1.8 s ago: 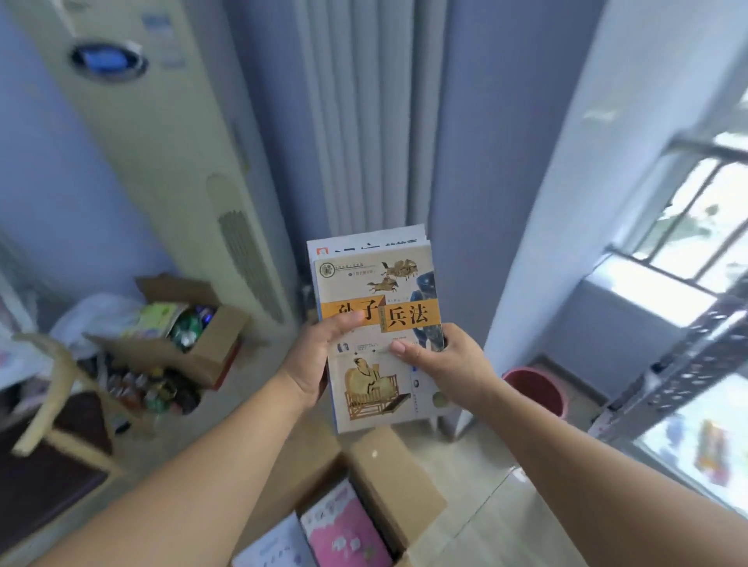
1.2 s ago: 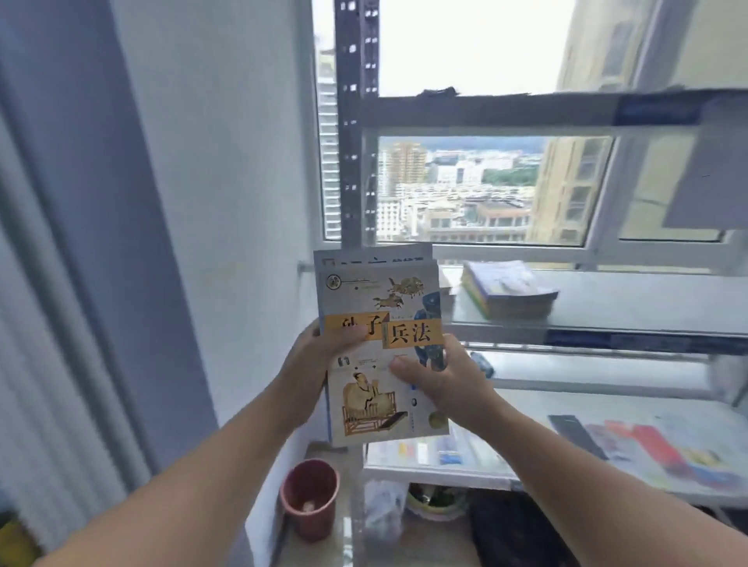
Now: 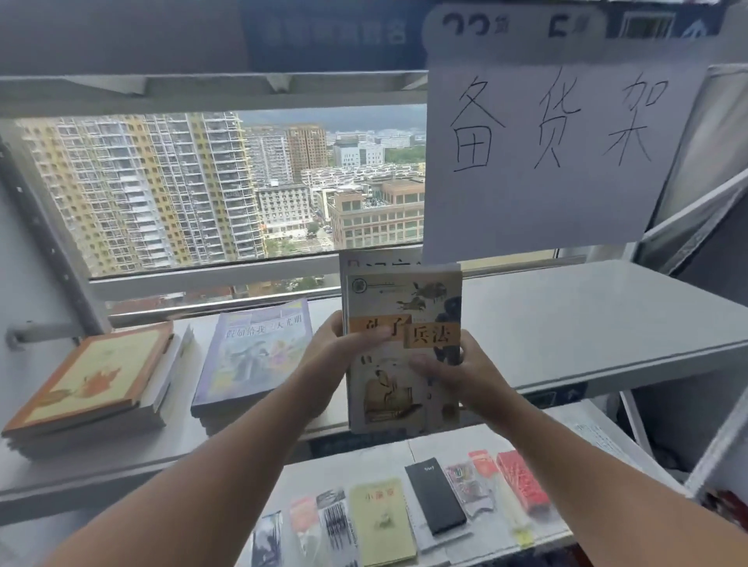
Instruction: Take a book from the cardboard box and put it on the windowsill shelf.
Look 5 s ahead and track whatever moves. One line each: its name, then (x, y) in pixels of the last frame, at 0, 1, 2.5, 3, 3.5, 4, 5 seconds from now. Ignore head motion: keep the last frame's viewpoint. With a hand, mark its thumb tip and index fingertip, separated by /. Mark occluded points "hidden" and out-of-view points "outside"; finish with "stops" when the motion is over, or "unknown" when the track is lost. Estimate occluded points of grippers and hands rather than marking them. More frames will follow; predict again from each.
stack of books with beige Art of War cover: (403, 348) (402, 324) hidden hidden hidden hidden hidden
left hand: (389, 336)/(382, 318) (387, 326)/(386, 344) unknown
right hand: (409, 358)/(423, 342) (396, 335)/(399, 345) unknown

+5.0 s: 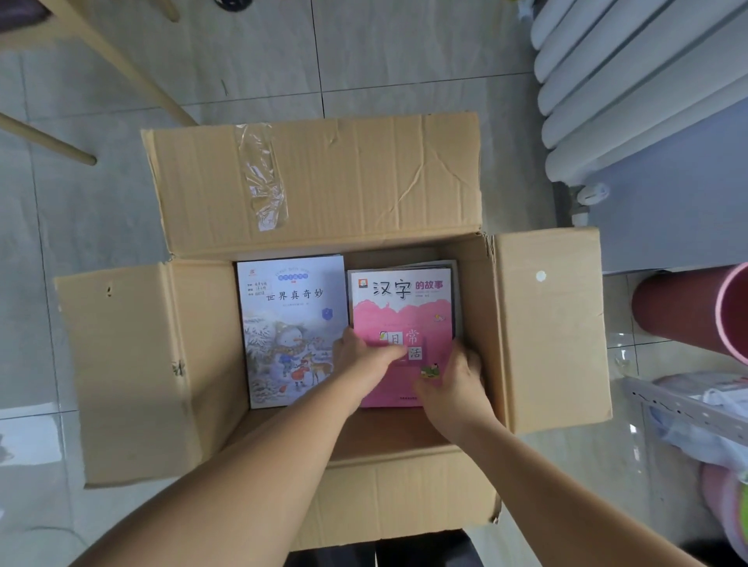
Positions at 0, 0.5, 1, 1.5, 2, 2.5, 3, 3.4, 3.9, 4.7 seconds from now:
stack of books with pink cover: (402, 336) (409, 339) (396, 339) (434, 321) hidden hidden hidden hidden hidden hidden
left hand: (407, 340)/(365, 330) (403, 315)/(380, 318) (397, 326)/(391, 326) (440, 298)/(426, 291) unknown
right hand: (424, 381)/(441, 350) (417, 379)/(442, 344) (386, 368)/(426, 347) (427, 360)/(464, 350) unknown

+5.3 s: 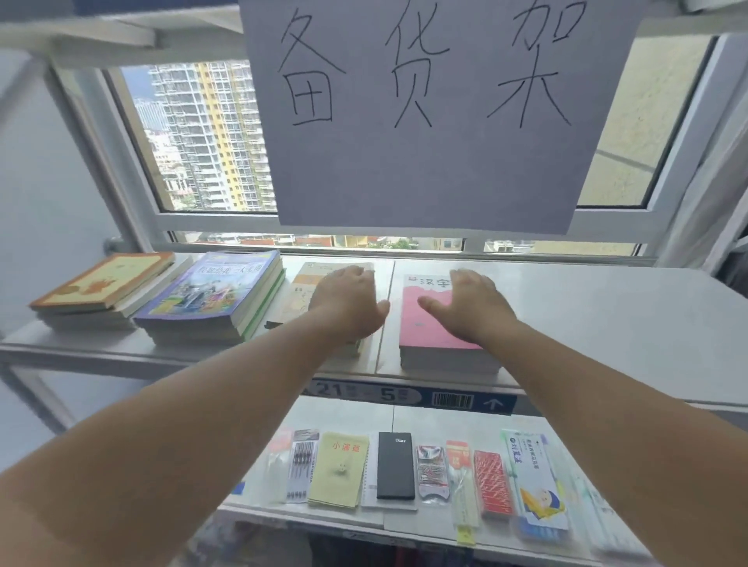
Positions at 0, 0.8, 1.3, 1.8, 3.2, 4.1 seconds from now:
left hand: (386, 297)/(368, 277) outside unknown
right hand: (422, 294)/(453, 275) outside outside outside outside outside

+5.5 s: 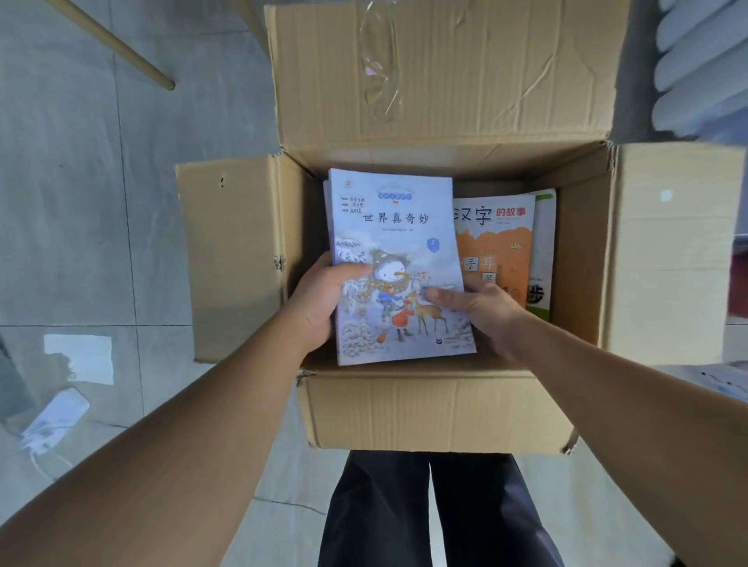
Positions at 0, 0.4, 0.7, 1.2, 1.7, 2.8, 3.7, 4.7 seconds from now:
stack of books with pale blue snowman cover: (397, 267) (432, 252) outside hidden hidden hidden hidden hidden
left hand: (370, 274)/(374, 256) (410, 229)/(402, 226) outside unknown
right hand: (417, 290)/(426, 284) (461, 303)/(452, 264) (704, 140)/(717, 38) unknown

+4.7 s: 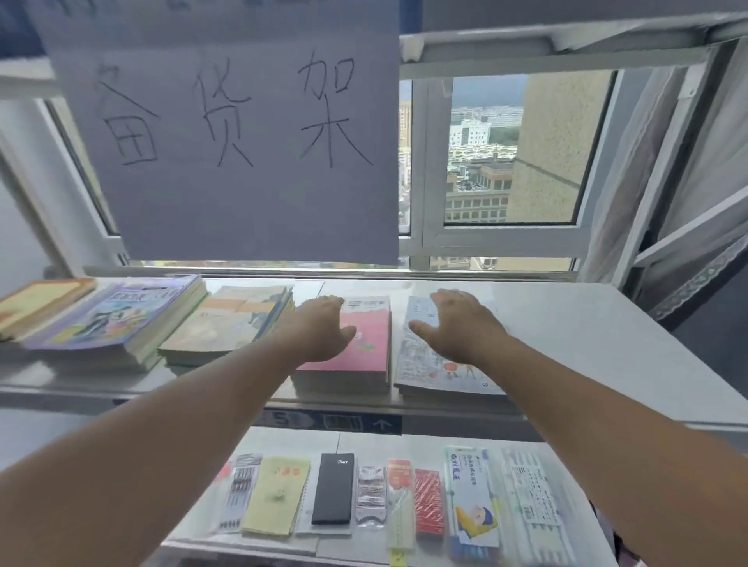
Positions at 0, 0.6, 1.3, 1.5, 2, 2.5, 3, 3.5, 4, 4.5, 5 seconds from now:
left hand: (354, 324)/(340, 298) outside unknown
right hand: (412, 320)/(435, 295) outside outside outside outside outside outside outside outside outside outside

